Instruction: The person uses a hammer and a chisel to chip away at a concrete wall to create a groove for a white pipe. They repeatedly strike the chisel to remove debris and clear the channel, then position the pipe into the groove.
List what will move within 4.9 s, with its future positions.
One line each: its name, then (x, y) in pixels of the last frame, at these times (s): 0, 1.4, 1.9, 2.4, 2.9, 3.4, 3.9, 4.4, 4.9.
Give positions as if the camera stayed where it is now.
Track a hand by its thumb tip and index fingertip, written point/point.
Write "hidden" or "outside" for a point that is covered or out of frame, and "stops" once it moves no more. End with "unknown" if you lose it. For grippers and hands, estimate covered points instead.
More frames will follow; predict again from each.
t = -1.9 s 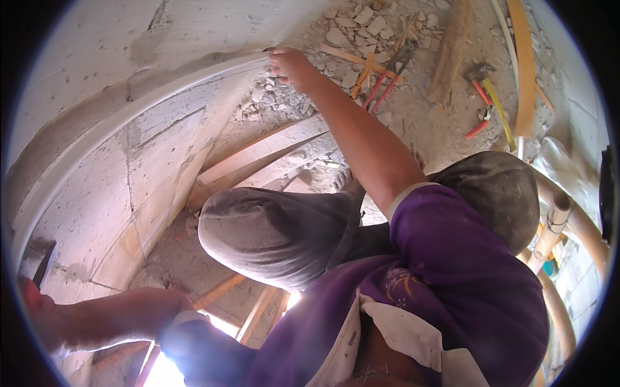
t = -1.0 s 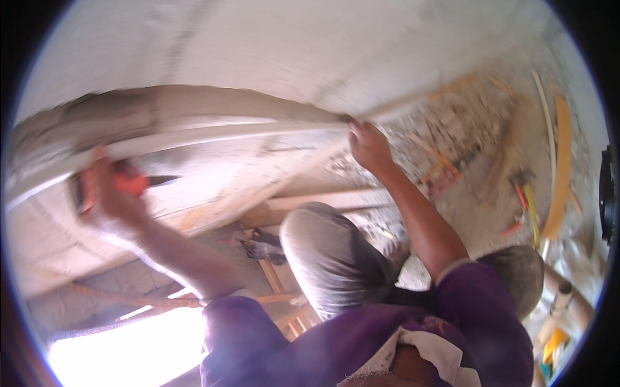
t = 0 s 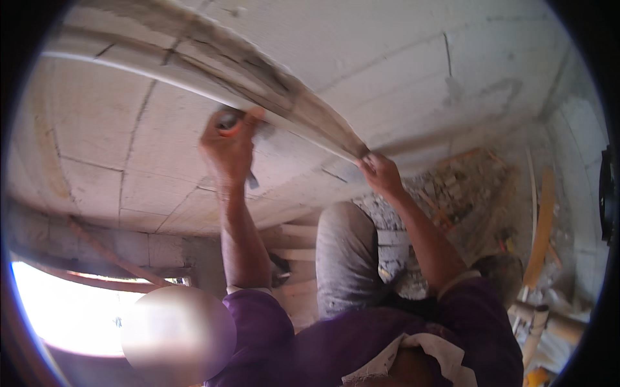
orange-handled chisel: (232, 128) (231, 145) (298, 218) (329, 211) (333, 190) (348, 182) (348, 177) (332, 150) (322, 145)
yellow-handled claw hammer: (512, 258) (512, 258) (512, 255) (518, 243) (497, 188) (457, 195) (461, 196) (440, 160) (352, 143)
long white pipe: (208, 90) (327, 144) stops
left hand: (258, 108)/(245, 121) (215, 100)/(222, 123) (313, 212)/(307, 208) (334, 214)/(334, 206) (342, 193)/(332, 181) (355, 192)/(343, 172) (354, 187)/(344, 173) (339, 153)/(330, 142) (341, 141)/(329, 134)
right hand: (360, 161)/(366, 162) (485, 101)/(487, 102) (513, 269)/(516, 263) (521, 253)/(525, 254) (501, 200)/(504, 206) (462, 218)/(471, 217) (464, 223)/(474, 222) (453, 182)/(460, 182) (394, 174)/(403, 165)

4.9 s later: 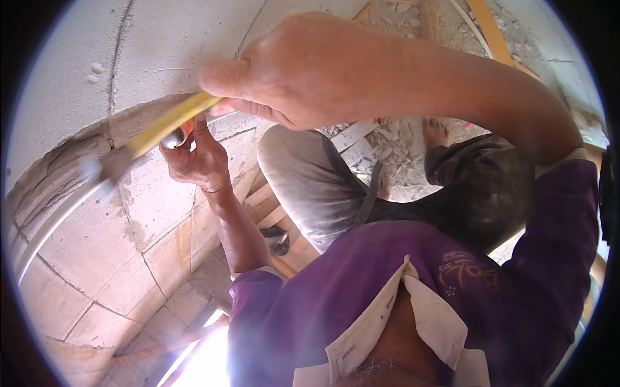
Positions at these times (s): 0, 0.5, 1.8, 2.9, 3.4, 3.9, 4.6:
orange-handled chisel: (181, 133) (187, 118) (181, 119) (259, 112) (267, 105) (271, 106) (264, 104)
yellow-handled claw hammer: (170, 123) (144, 99) (180, 86) (289, 41) (308, 53) (341, 129) (296, 157)
left hand: (194, 111)/(178, 116) (201, 107)/(179, 110) (196, 107)/(176, 112) (270, 110)/(256, 104) (278, 101)/(264, 97) (282, 104)/(268, 95) (275, 98)/(262, 94)
right hand: (239, 110)/(249, 86) (231, 91)/(240, 64) (241, 88)/(239, 66) (340, 51)/(359, 54) (345, 62)/(359, 64) (369, 120)/(368, 111) (335, 135)/(334, 126)

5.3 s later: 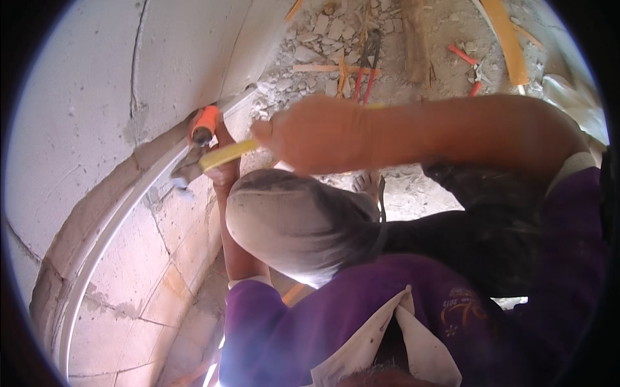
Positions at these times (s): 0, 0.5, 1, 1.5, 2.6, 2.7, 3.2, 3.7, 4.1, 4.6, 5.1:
orange-handled chisel: (205, 123) (206, 122) (213, 121) (211, 120) (216, 110) (219, 105) (245, 124) (287, 129) (280, 133) (281, 118) (278, 108)
yellow-handled claw hammer: (237, 150) (225, 157) (228, 146) (252, 176) (264, 116) (254, 107) (321, 47) (344, 79) (353, 77) (352, 99) (370, 114)
left hand: (219, 114)/(201, 112) (220, 114)/(205, 112) (225, 112)/(204, 114) (224, 113)/(203, 116) (228, 109)/(208, 110) (234, 111)/(217, 109) (257, 125)/(239, 118) (274, 136)/(277, 113) (274, 123)/(280, 114) (261, 106)/(275, 102) (258, 101)/(270, 97)
right hand: (280, 150)/(278, 132) (275, 151)/(274, 138) (275, 145)/(272, 127) (295, 157)/(291, 143) (293, 121)/(286, 108) (305, 105)/(303, 92) (349, 65)/(357, 55) (353, 100)/(368, 96) (358, 89)/(373, 78) (361, 105)/(374, 92) (382, 124)/(385, 104)

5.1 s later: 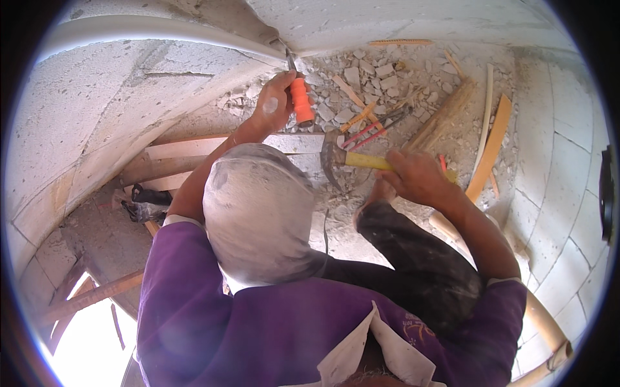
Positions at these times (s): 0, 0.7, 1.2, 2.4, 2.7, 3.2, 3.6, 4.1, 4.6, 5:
orange-handled chisel: (299, 94) (297, 96) (302, 96) (309, 85) (306, 87) (311, 85) (328, 86) (303, 93) stops
yellow-handled claw hammer: (376, 163) (356, 187) (342, 165) (345, 146) (358, 147) (363, 140) (390, 171) (370, 168) (364, 179) (362, 159)
left hand: (292, 73)/(301, 80) (293, 73)/(302, 79) (295, 69)/(305, 76) (293, 63)/(304, 69) (293, 65)/(304, 71) (297, 63)/(306, 68) (313, 66)/(322, 70) (292, 67)/(303, 74) (289, 67)/(301, 72) (289, 66)/(299, 72)
right hand: (380, 176)/(392, 164) (368, 198)/(379, 183) (364, 170)/(366, 164) (358, 159)/(370, 156) (377, 157)/(381, 155) (372, 164)/(385, 158) (396, 181)/(409, 176) (378, 179)/(390, 177) (370, 192)/(386, 185) (375, 179)/(382, 171)

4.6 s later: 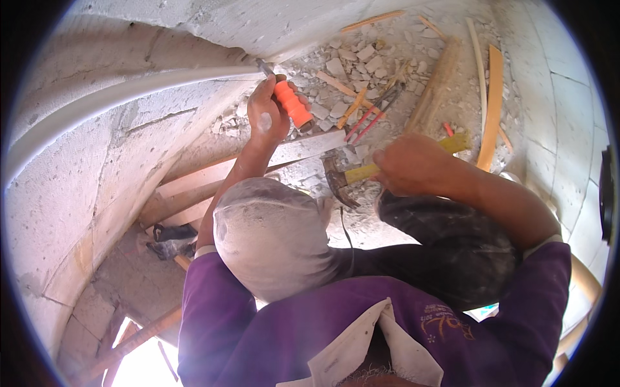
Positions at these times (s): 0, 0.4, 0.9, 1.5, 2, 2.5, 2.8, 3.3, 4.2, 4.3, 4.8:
orange-handled chisel: (289, 100) (286, 98) (290, 94) (294, 87) (300, 75) (278, 127) (278, 117) (288, 107) (283, 104) stops
yellow-handled claw hammer: (372, 170) (364, 152) (361, 138) (373, 119) (368, 153) (401, 150) (399, 149) (387, 143) (354, 162) (344, 147) (340, 122)
left hand: (269, 78)/(281, 79) (268, 77)/(279, 80) (270, 74)/(284, 75) (267, 72)/(280, 73) (275, 65)/(293, 67) (269, 105)/(281, 106) (268, 96)/(280, 95) (276, 88)/(290, 89) (267, 82)/(278, 80) stops
right hand: (381, 182)/(395, 171) (382, 168)/(388, 159) (386, 160)/(390, 154) (400, 133)/(400, 126) (391, 153)/(400, 140) (415, 157)/(422, 149) (405, 155)/(415, 142) (394, 151)/(404, 136) (376, 165)/(378, 163) (370, 158)/(371, 156) (362, 142)/(369, 138)

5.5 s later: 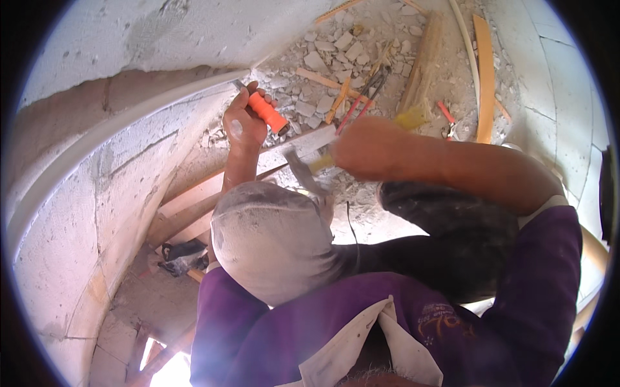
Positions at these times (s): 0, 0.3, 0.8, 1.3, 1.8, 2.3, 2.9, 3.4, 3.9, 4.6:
orange-handled chisel: (263, 109) (261, 110) (237, 155) (276, 106) (275, 107) (274, 103) (278, 94) (273, 87) (280, 85) (288, 90)
yellow-handled claw hammer: (331, 159) (341, 172) (404, 151) (391, 143) (384, 150) (366, 175) (350, 166) (354, 90) (380, 159) (391, 122)
left hand: (241, 90)/(255, 85) (240, 89)/(253, 85) (237, 136)/(244, 141) (255, 87)/(270, 90) (253, 85)/(267, 87) (251, 83)/(266, 83) (252, 77)/(266, 77) (248, 78)/(262, 76) (253, 74)/(266, 74) (265, 80)/(276, 77)
right hand: (358, 162)/(356, 157) (363, 151)/(365, 149) (415, 158)/(421, 152) (403, 151)/(410, 146) (396, 158)/(407, 150) (382, 164)/(387, 157) (373, 140)/(373, 133) (384, 105)/(384, 104) (389, 124)/(387, 123) (403, 126)/(412, 120)

